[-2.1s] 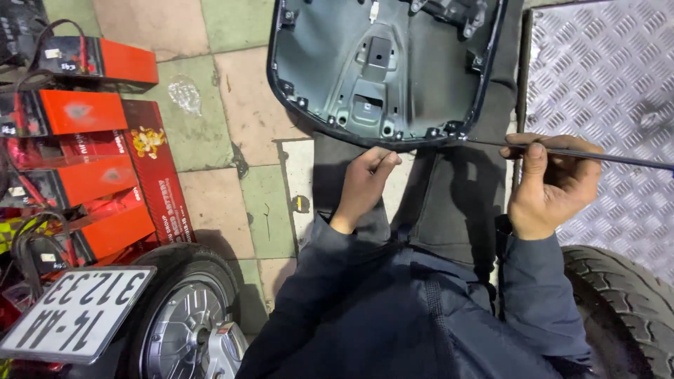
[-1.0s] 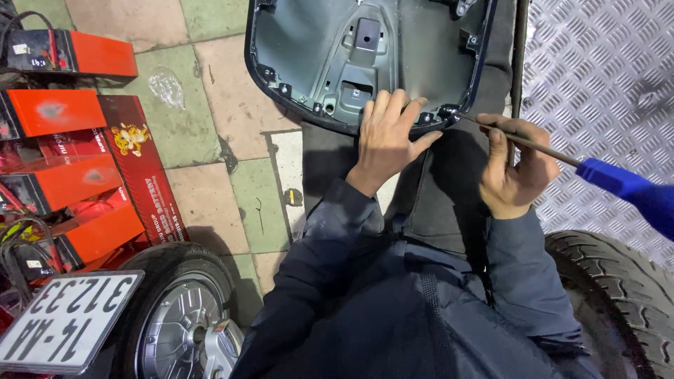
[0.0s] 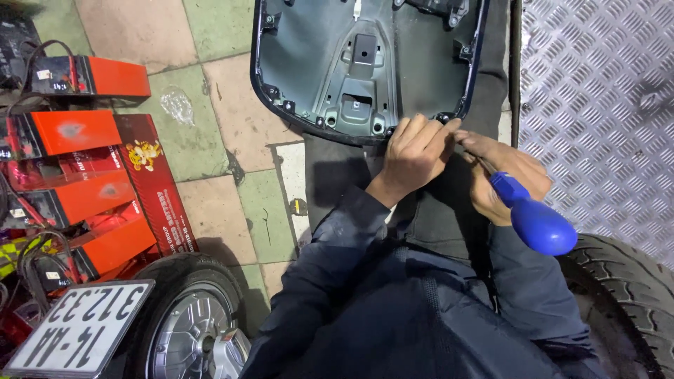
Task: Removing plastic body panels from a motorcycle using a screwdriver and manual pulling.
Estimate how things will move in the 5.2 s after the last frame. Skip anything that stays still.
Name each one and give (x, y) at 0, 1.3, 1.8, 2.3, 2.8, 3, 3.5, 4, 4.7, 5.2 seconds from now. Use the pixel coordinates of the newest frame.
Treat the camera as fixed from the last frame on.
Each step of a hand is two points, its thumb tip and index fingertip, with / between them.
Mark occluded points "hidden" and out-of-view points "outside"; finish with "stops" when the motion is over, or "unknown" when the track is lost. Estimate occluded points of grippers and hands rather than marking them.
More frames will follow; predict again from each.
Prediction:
dark grey-green plastic body panel: (366, 47) (370, 37) (377, 27) (375, 47) (379, 45) (378, 46) (378, 46) (379, 44) stops
long blue-handled screwdriver: (505, 186) (510, 172) (521, 18) (572, 159) (510, 186) (512, 186) (515, 185) (539, 176) (562, 148) (562, 140)
left hand: (451, 131)/(453, 127) (450, 127)/(426, 116) (453, 133)/(435, 119) (462, 126)/(438, 114) (479, 113)/(449, 106) (483, 114)/(450, 102) (483, 113)/(452, 98) (477, 113)/(457, 94) stops
right hand: (467, 138)/(464, 141) (527, 217)/(580, 194) outside/(519, 21) (607, 137)/(589, 144) (516, 225)/(523, 203) (516, 228)/(527, 207) (522, 222)/(534, 200) (551, 212)/(568, 181) (575, 167)/(593, 195) (593, 141)/(594, 151)

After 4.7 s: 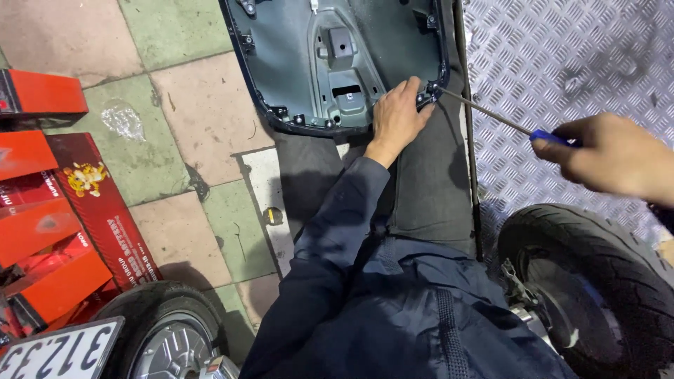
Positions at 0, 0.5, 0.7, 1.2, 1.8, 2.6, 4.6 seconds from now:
dark grey-green plastic body panel: (339, 42) (339, 43) (337, 44) (337, 48) (337, 44) (337, 46) (339, 7)
left hand: (432, 106)/(416, 93) (431, 107)/(416, 93) (429, 106)/(414, 92) (430, 106)/(415, 91) (429, 106)/(414, 90) (429, 107)/(413, 94) (395, 131)/(384, 130)
right hand: (532, 143)/(548, 166) (543, 119)/(543, 128) (544, 159)/(556, 109) (543, 160)/(538, 113) (569, 135)/(561, 135) (567, 131)/(566, 119) unknown

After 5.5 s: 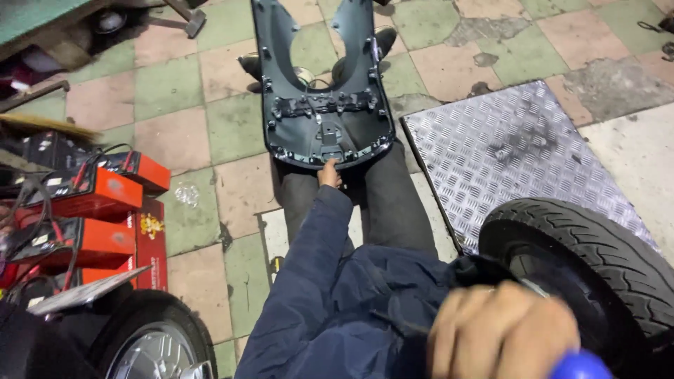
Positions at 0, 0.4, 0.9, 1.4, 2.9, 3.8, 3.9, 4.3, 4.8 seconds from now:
dark grey-green plastic body panel: (324, 95) (337, 92) (343, 127) (349, 141) outside outside outside outside outside
long blue-handled screwdriver: (577, 366) (513, 179) (446, 128) (405, 96) outside hidden hidden hidden hidden
left hand: (338, 161)/(336, 167) (345, 134)/(341, 149) (351, 143)/(348, 171) (323, 119)/(296, 88) outside unknown
right hand: outside (476, 165)/(459, 166) (379, 151)/(391, 91) (382, 108)/(388, 86) outside outside outside outside unknown

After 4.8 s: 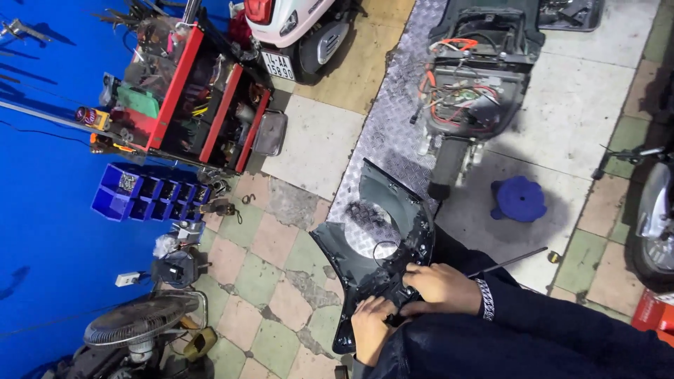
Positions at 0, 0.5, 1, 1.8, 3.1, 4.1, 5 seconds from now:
dark grey-green plastic body panel: (377, 268) (327, 140) (328, 28) outside outside outside outside
long blue-handled screwdriver: (495, 267) (413, 154) (398, 70) outside outside outside outside
left hand: (413, 312)/(391, 317) (340, 195)/(324, 191) (327, 90)/(312, 87) outside outside outside outside
right hand: (399, 314)/(412, 287) (333, 180)/(342, 169) (325, 74)/(335, 72) outside outside outside outside

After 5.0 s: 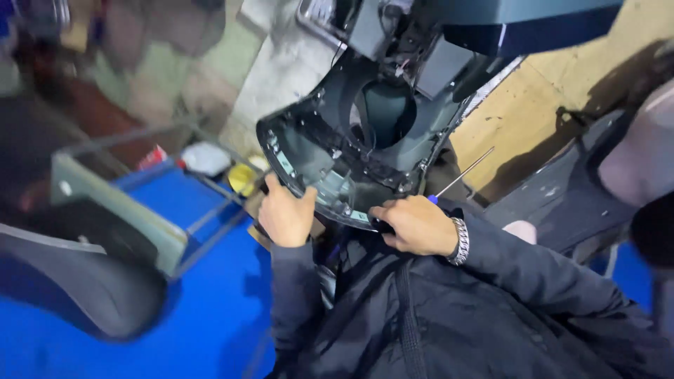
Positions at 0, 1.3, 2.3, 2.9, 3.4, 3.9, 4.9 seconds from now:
dark grey-green plastic body panel: (353, 153) (336, 177) (334, 171) stops
long blue-handled screwdriver: (448, 186) (423, 264) hidden hidden hidden hidden hidden
black cable with connector: hidden hidden (347, 118) (359, 100) (350, 124) (372, 95) (376, 92)
left hand: (304, 192)/(275, 180) (337, 82)/(333, 70) (355, 135)/(351, 131) (364, 96)/(368, 89) (363, 135)/(355, 132) (373, 105)/(375, 92) (378, 89)/(378, 88)
right hand: (383, 236)/(378, 219) (344, 246)/(361, 229) (391, 82)/(406, 72) (386, 79)/(398, 75) stops

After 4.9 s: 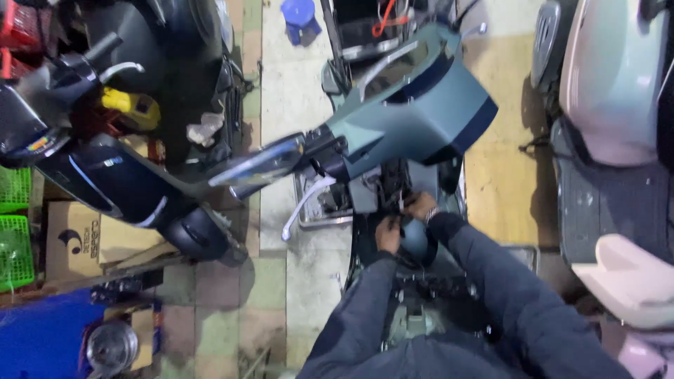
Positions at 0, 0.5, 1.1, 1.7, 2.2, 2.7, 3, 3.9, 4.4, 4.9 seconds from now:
black cable with connector: (397, 219) (398, 205) (394, 211) (394, 209) (393, 209) (392, 209) (394, 208) (391, 208) stops
right hand: (399, 208)/(403, 202) (409, 199)/(406, 195) (395, 203)/(399, 196) (393, 202)/(398, 195) (391, 203)/(396, 197) (392, 203)/(396, 198) (400, 201)/(402, 198) (395, 200)/(399, 198) (389, 203)/(394, 200) (389, 206)/(394, 203)

